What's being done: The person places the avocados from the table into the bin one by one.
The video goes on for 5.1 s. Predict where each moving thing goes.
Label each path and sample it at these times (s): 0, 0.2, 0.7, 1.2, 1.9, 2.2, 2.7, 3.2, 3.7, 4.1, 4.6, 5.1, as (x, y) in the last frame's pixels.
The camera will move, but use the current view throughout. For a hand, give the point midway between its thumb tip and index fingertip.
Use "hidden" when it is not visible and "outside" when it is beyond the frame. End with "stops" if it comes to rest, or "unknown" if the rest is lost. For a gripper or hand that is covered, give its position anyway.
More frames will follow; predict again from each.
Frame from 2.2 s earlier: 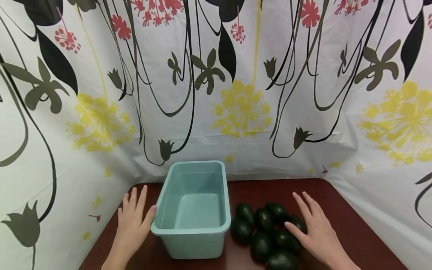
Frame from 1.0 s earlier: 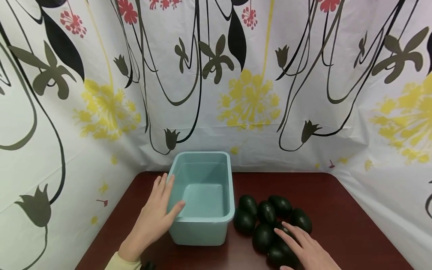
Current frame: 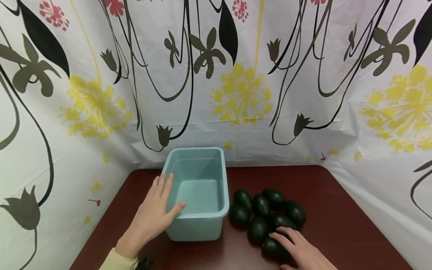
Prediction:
dark green avocado: (277, 249) (277, 249) (276, 247) (278, 247) (280, 228) (280, 219) (275, 204) (270, 193) (261, 185) (248, 181) (228, 180) (213, 182)
right hand: (277, 251) (278, 250) (279, 246) (282, 246) (284, 228) (284, 219) (282, 205) (278, 194) (269, 186) (257, 182) (237, 181) (223, 184)

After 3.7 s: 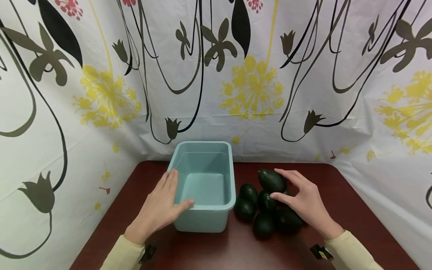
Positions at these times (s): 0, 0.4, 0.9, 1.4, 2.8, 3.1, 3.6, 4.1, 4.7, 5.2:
dark green avocado: (272, 181) (260, 176) (239, 175) (225, 176) (196, 201) stops
right hand: (277, 183) (265, 178) (246, 177) (231, 178) (221, 189) (223, 189) (232, 189) (247, 191) (257, 197) (260, 210)

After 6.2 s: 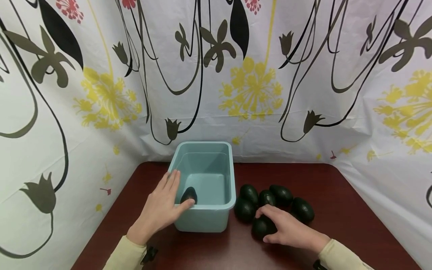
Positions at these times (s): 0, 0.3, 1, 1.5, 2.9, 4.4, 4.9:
dark green avocado: (264, 228) (262, 228) (259, 230) (260, 227) (267, 208) (258, 184) (248, 178)
right hand: (263, 229) (264, 228) (258, 229) (261, 227) (266, 207) (260, 183) (253, 178)

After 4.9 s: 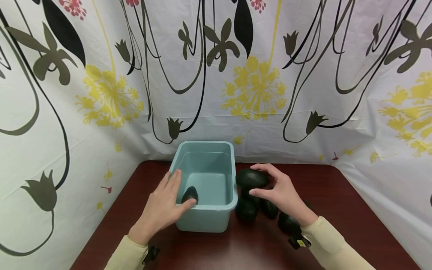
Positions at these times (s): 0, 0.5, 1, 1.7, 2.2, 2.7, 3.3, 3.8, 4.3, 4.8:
dark green avocado: (252, 179) (234, 180) (227, 185) hidden hidden hidden hidden hidden hidden hidden
right hand: (255, 179) (237, 179) (227, 186) (231, 187) (239, 186) (250, 185) (264, 190) (274, 203) (288, 213) (294, 221)

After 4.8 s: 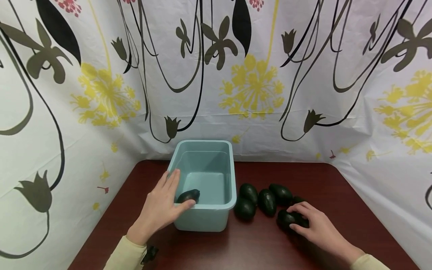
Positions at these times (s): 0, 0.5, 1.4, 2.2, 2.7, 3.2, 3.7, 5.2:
dark green avocado: (291, 221) (290, 223) (289, 220) (290, 219) (292, 214) (290, 208) (288, 201) (270, 183)
right hand: (292, 219) (290, 221) (287, 218) (288, 216) (290, 211) (287, 205) (285, 198) (273, 182)

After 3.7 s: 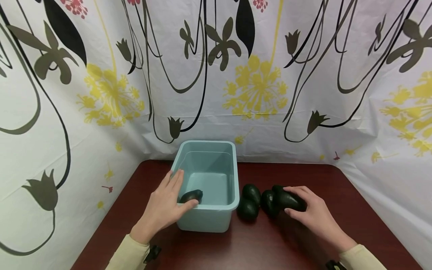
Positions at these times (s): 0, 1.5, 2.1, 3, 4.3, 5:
dark green avocado: (291, 202) (273, 184) (265, 180) (248, 178) (225, 185) (209, 197)
right hand: (288, 199) (276, 183) (268, 178) (252, 177) (232, 183) (238, 184)

